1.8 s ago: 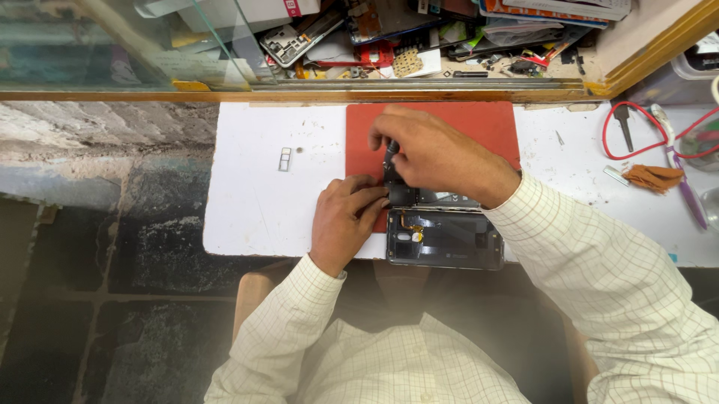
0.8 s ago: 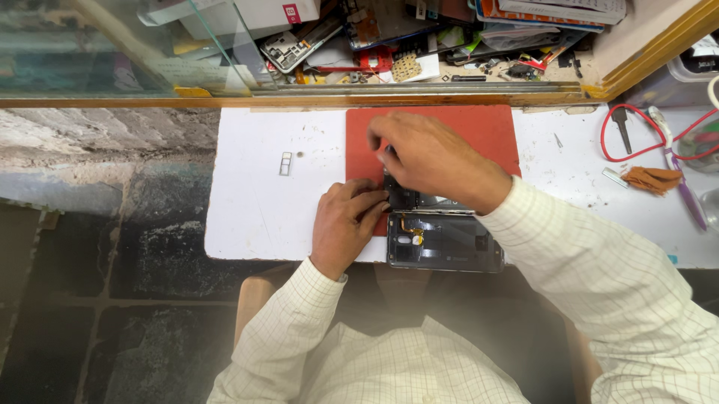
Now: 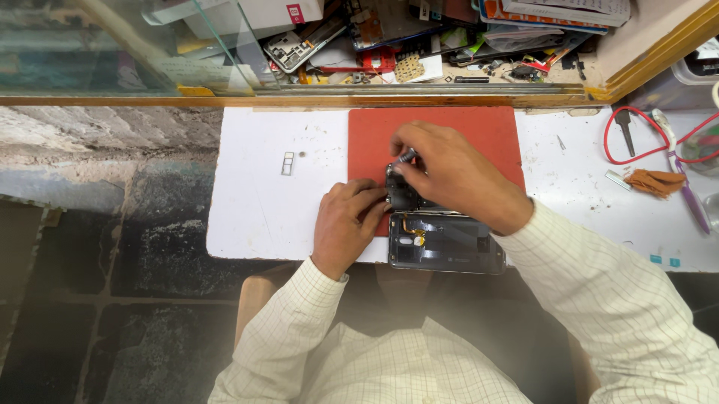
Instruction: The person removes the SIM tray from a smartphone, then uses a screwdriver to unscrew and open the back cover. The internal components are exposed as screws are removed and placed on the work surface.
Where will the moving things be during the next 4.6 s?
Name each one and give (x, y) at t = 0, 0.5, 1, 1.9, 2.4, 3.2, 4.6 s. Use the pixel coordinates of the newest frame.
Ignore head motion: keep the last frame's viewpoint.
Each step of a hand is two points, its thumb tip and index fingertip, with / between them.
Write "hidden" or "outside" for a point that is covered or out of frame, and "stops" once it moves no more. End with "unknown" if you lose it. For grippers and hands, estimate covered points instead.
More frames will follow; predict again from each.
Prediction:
grey and black precision screwdriver: (406, 157) (446, 156) (439, 163) (454, 149) (433, 117) (541, 125) (458, 164)
left hand: (386, 204)/(384, 193) (392, 189)/(384, 179) (410, 185)/(405, 160) (378, 132)/(384, 134) (385, 125)/(392, 121) (368, 137)/(379, 128) (383, 195)/(379, 181)
right hand: (395, 167)/(398, 147) (443, 168)/(449, 148) (443, 169)/(450, 151) (464, 158)/(455, 141) (418, 129)/(411, 124) (520, 140)/(530, 143) (457, 177)/(456, 156)

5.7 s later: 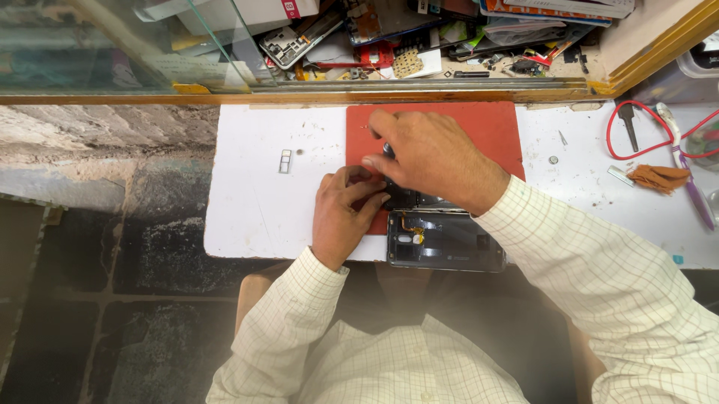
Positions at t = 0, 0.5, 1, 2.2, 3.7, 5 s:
grey and black precision screwdriver: (389, 151) (386, 157) (391, 151) (417, 142) (391, 135) (433, 141)
left hand: (383, 197)/(382, 184) (383, 197)/(382, 183) (383, 197)/(382, 184) (385, 196)/(380, 184) (385, 196)/(380, 182) (385, 181)/(374, 166)
right hand: (377, 159)/(384, 136) (381, 161)/(370, 141) (385, 159)/(378, 140) (414, 151)/(415, 129) (386, 144)/(382, 132) (429, 150)/(432, 129)

